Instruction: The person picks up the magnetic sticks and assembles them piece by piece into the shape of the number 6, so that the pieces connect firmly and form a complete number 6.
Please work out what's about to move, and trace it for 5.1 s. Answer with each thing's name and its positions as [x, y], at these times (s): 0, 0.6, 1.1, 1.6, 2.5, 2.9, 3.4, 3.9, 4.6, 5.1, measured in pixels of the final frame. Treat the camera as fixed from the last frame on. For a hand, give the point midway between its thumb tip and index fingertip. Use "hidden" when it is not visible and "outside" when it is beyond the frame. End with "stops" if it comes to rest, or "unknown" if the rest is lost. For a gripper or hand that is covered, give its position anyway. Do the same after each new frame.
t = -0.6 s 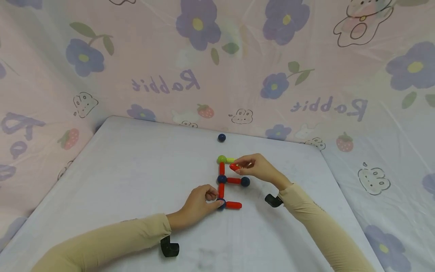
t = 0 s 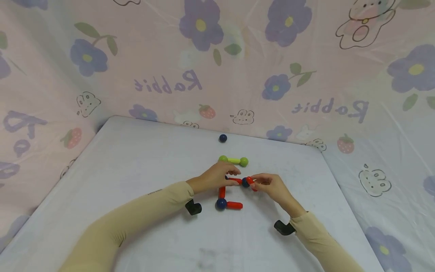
red magnetic stick: [251, 183] [249, 195] stops
left hand: [240, 181] [244, 182] [245, 182] [245, 183] [245, 184] [242, 189] [236, 208] stops
right hand: [252, 183] [251, 194] [248, 194] [248, 194] [248, 196] [249, 196] [252, 165] [231, 135] [226, 133] [225, 135]

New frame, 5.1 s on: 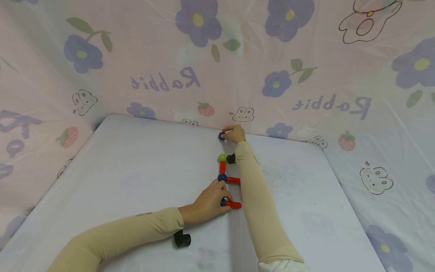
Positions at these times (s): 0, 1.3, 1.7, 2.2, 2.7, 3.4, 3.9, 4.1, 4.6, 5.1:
dark blue magnetic ball: [222, 136] [231, 135] [248, 165] [251, 202] [248, 204] stops
left hand: [234, 208] [234, 208] [234, 207] [234, 207] [237, 201] [249, 190] stops
right hand: [224, 133] [233, 133] [250, 163] [254, 201] [251, 204] stops

